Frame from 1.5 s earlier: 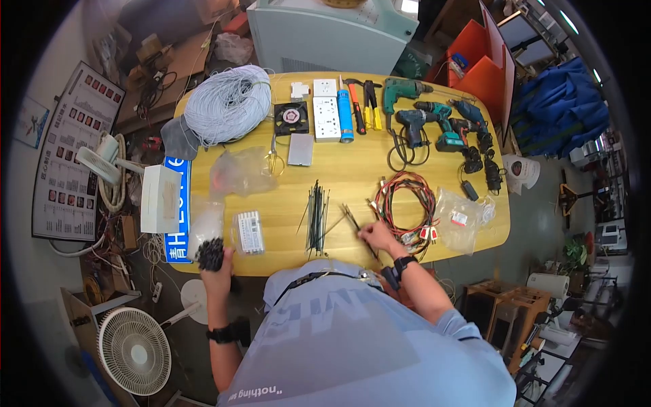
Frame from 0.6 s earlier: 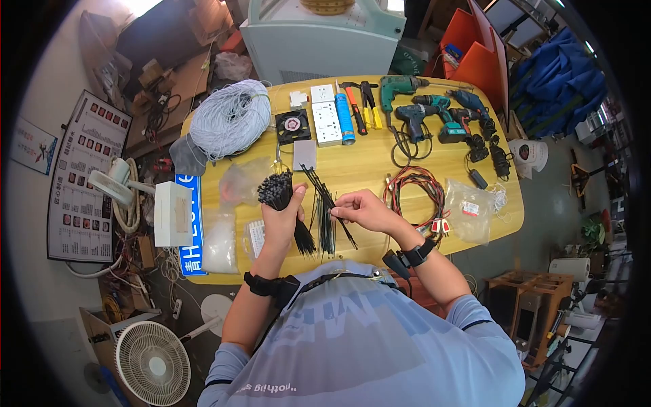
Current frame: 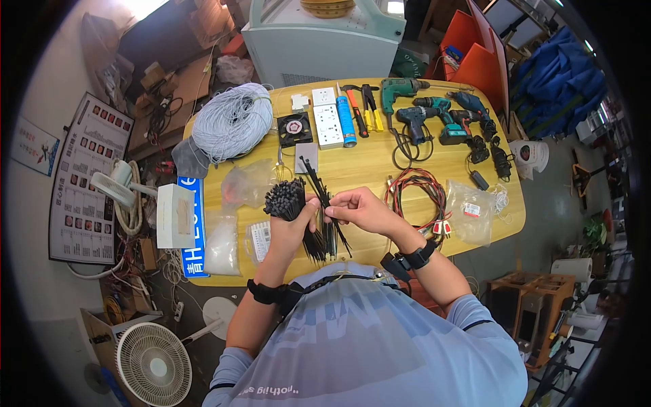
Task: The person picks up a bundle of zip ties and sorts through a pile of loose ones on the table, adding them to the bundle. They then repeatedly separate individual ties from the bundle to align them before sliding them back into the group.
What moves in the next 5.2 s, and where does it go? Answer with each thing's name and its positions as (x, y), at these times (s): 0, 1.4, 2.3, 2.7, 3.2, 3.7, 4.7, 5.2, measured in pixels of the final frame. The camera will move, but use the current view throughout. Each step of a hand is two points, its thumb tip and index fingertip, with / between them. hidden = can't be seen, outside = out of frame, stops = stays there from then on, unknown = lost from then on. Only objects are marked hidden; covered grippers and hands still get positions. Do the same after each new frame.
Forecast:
large bundle of black zip ties: (293, 211) (270, 212) (260, 218) (253, 218) (246, 221) (264, 223) (292, 231) (292, 232)
small bunch of black zip ties: (324, 203) (320, 216) (342, 200) (346, 195) (360, 193) (339, 199) (335, 195) (332, 199)
left hand: (315, 201)/(313, 199) (285, 193)/(285, 195) (269, 194)/(273, 191) (261, 197)/(263, 193) (250, 198)/(252, 196) (284, 216)/(284, 215) (319, 241)/(314, 221) (309, 233)/(308, 228)
right hand: (328, 210)/(329, 217) (324, 225)/(321, 228) (338, 200)/(336, 207) (342, 197)/(338, 201) (345, 200)/(340, 199) (323, 215)/(324, 219) (317, 213)/(316, 215) (319, 217)/(317, 223)

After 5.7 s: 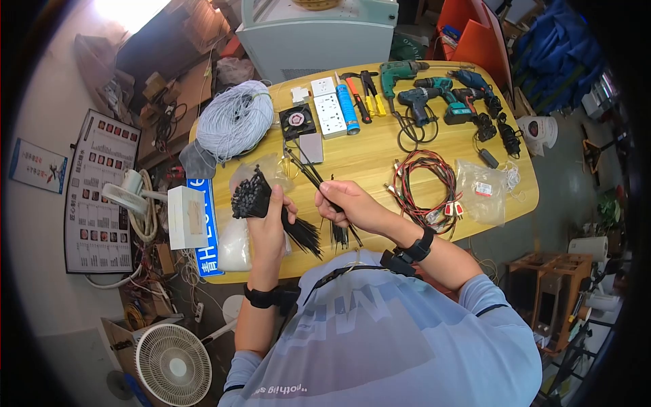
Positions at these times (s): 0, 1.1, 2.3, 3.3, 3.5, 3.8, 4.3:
large bundle of black zip ties: (269, 211) (280, 205) (280, 220) (284, 221) (283, 220) (282, 219) (289, 214)
small bunch of black zip ties: (323, 190) (306, 197) (313, 218) (314, 222) stops
left hand: (276, 185)/(284, 199) (301, 186)/(303, 189) (307, 217)/(303, 220) (311, 220)/(308, 219) (310, 218)/(306, 219) (304, 213)/(303, 213) (315, 205)/(314, 204)
right hand: (324, 185)/(320, 204) (303, 211)/(296, 214) (317, 180)/(319, 188) (315, 198)/(317, 203) (316, 194)/(319, 201) (318, 195)/(320, 200) (313, 199)/(314, 204)

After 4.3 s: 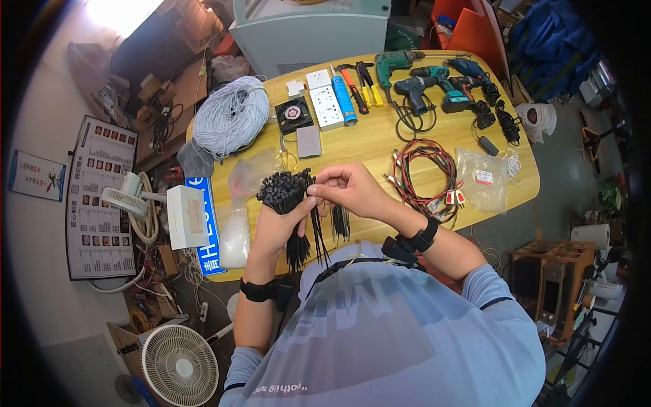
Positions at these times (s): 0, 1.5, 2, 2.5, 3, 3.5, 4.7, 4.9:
large bundle of black zip ties: (288, 207) (291, 198) (287, 194) (239, 233) (227, 249) (261, 241) (235, 222) (237, 218)
single black zip tie: hidden (325, 237) (301, 247) (307, 261) (288, 257) (263, 250) (245, 207) (247, 203)
left hand: (313, 196)/(313, 195) (322, 197)/(314, 192) (310, 191)/(308, 190) (254, 222)/(259, 228) (240, 242)/(243, 245) (271, 247)/(274, 239) (247, 217)/(246, 221) (249, 215)/(248, 218)
right hand: (311, 190)/(313, 195) (312, 192)/(318, 189) (307, 186)/(309, 177) (327, 244)/(326, 241) (333, 248)/(334, 246) (274, 235)/(279, 232) (336, 209)/(346, 207) (337, 207)/(346, 207)

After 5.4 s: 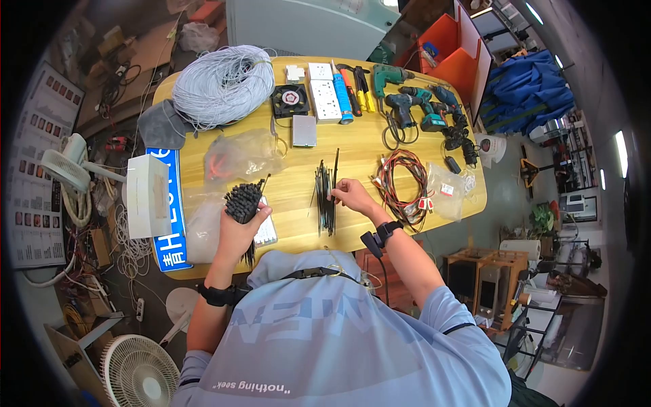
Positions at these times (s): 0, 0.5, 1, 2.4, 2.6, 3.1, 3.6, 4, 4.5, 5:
large bundle of black zip ties: (244, 211) (274, 193) (284, 196) (290, 213) (292, 214) (287, 211) (249, 193) (229, 190) (244, 193) (264, 210)
single black zip tie: (260, 190) (287, 166) hidden hidden hidden hidden hidden hidden hidden hidden
small bunch of black zip ties: (335, 183) (315, 184) (313, 187) (323, 206) (324, 208) (324, 205) (335, 212) (352, 197) (317, 215) (305, 191)
left hand: (265, 208)/(261, 208) (302, 183)/(300, 184) (312, 192)/(307, 190) (319, 216)/(313, 212) (320, 219)/(313, 217) (315, 213)/(309, 213) (274, 176)/(276, 174) (250, 166)/(254, 165) (268, 171)/(271, 162) (294, 201)/(299, 197)
right hand: (332, 192)/(336, 194) (313, 197)/(318, 201) (315, 205)/(317, 209) (343, 173)/(336, 177) (342, 174)/(335, 177) (346, 169)/(340, 173) (351, 168)/(346, 180) (367, 156)/(361, 165) (324, 174)/(317, 185) (324, 157)/(308, 163)

